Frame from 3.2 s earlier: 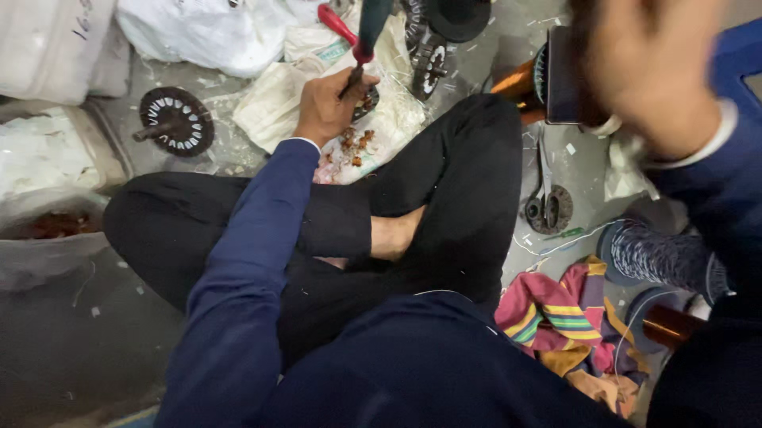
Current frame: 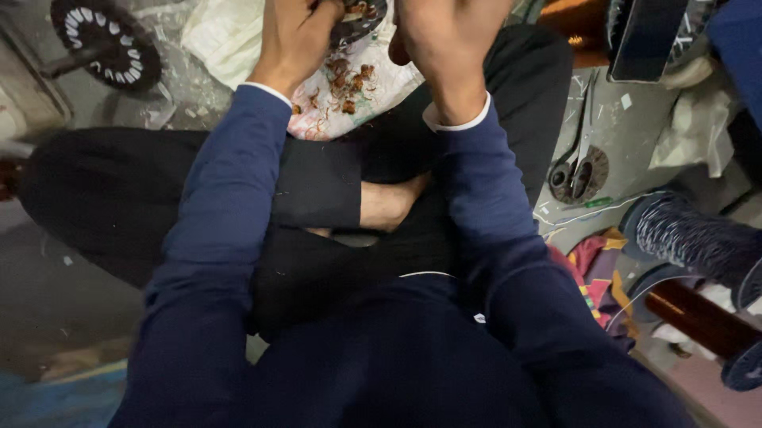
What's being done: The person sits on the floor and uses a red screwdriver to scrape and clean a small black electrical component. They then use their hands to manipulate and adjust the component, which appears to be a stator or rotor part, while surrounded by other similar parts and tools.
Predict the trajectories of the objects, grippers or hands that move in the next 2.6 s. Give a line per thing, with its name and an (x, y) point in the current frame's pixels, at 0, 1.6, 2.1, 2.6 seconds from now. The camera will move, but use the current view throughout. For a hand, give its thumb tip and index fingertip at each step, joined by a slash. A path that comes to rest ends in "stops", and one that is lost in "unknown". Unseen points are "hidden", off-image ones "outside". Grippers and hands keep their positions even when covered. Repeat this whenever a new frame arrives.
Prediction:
brown wooden striking stick: (399, 48) (630, 4) hidden hidden
left hand: (340, 3)/(334, 4) outside outside outside
right hand: outside/(406, 14) outside (731, 21)/(719, 34) (738, 38)/(740, 12)

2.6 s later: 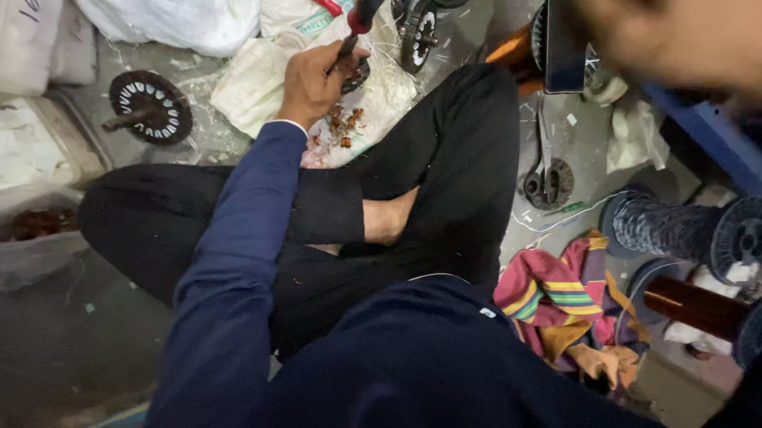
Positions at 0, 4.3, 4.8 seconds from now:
left hand: (354, 52)/(363, 47) (321, 64)/(321, 78) unknown
right hand: (587, 35)/(586, 23) (422, 21)/outside (417, 28)/outside

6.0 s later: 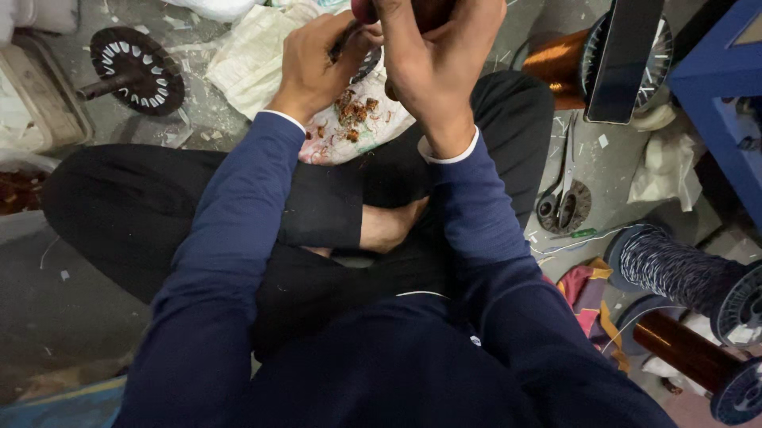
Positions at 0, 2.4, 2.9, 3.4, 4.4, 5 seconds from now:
red and green screwdriver: (364, 11) outside outside (369, 8) (469, 14) (460, 12)
brown wooden striking stick: (429, 17) (648, 176) (573, 12) (418, 43) (487, 73) (462, 28)
black stator with copper windings: (363, 57) (371, 65) (361, 63) (355, 64) (365, 66) (345, 43)
left hand: (372, 36)/(372, 20) (372, 39)/(373, 38) (369, 39)/(374, 33) (335, 45)/(359, 13) (355, 45)/(356, 41) (330, 17)/(329, 21)
right hand: outside (618, 21)/(636, 4) (563, 48)/(588, 59) (370, 2)/outside (529, 5)/outside (443, 2)/outside

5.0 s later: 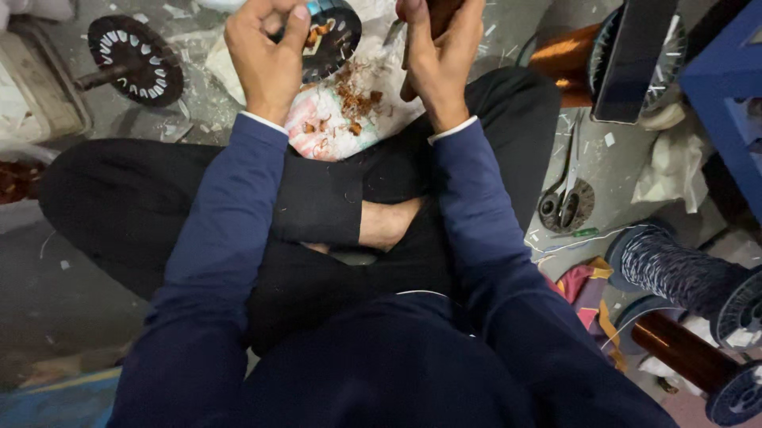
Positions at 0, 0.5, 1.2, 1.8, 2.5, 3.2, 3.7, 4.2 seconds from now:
red and green screwdriver: (430, 10) (425, 7) (366, 18) (363, 11) outside outside outside outside
brown wooden striking stick: (436, 26) (488, 32) (435, 33) (417, 25) (663, 100) (667, 102) (641, 115) (730, 104)
black stator with copper windings: (321, 38) (332, 59) (339, 59) (355, 54) (345, 68) (339, 68) (349, 64) (349, 65)
left hand: (305, 11)/(304, 16) (325, 37)/(321, 38) (328, 36)/(339, 25) (360, 36)/(360, 30) (348, 22)/(357, 30) (345, 29)/(351, 36) (347, 25)/(359, 28) (355, 41)/(365, 35)
right hand: outside (453, 16)/outside (392, 21)/outside outside (632, 61)/(694, 7) (627, 72)/(649, 64) (634, 59)/(638, 79) outside/(725, 27)

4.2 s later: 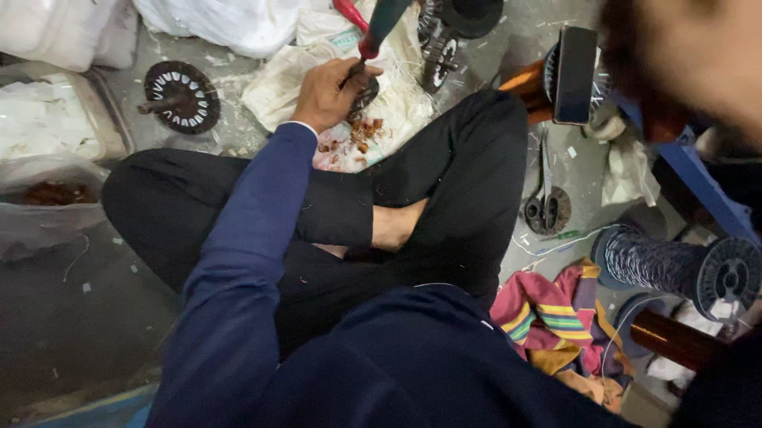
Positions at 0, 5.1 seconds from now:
black stator with copper windings: (363, 92) (330, 89)
left hand: (369, 72)/(374, 69) (328, 108)/(311, 86)

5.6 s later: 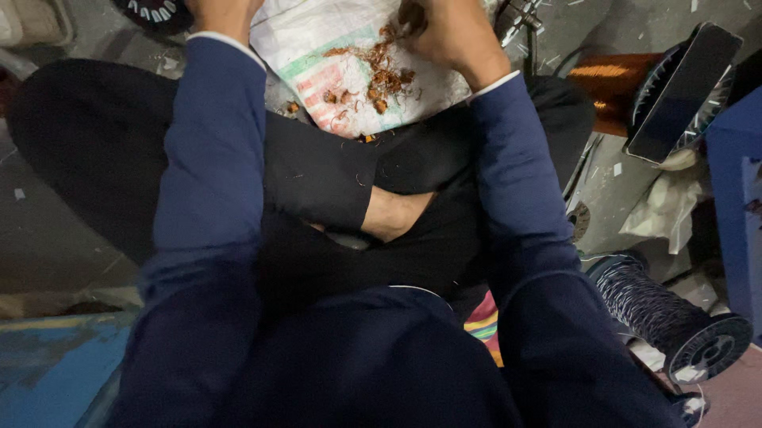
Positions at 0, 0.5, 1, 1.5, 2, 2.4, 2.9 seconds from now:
pile of copper wire scraps: (386, 78) (383, 79) (385, 80) (379, 71) (390, 65) (400, 59) (391, 63)
white woven sack: (379, 55) (353, 49) (345, 53) (354, 70) (345, 81) (326, 80) (349, 90)
right hand: (408, 35)/(409, 11) (406, 111)/(403, 9) (397, 106)/(393, 22) (381, 90)/(381, 45) (355, 114)/(345, 64) (341, 120)/(337, 77) (386, 127)/(377, 111)

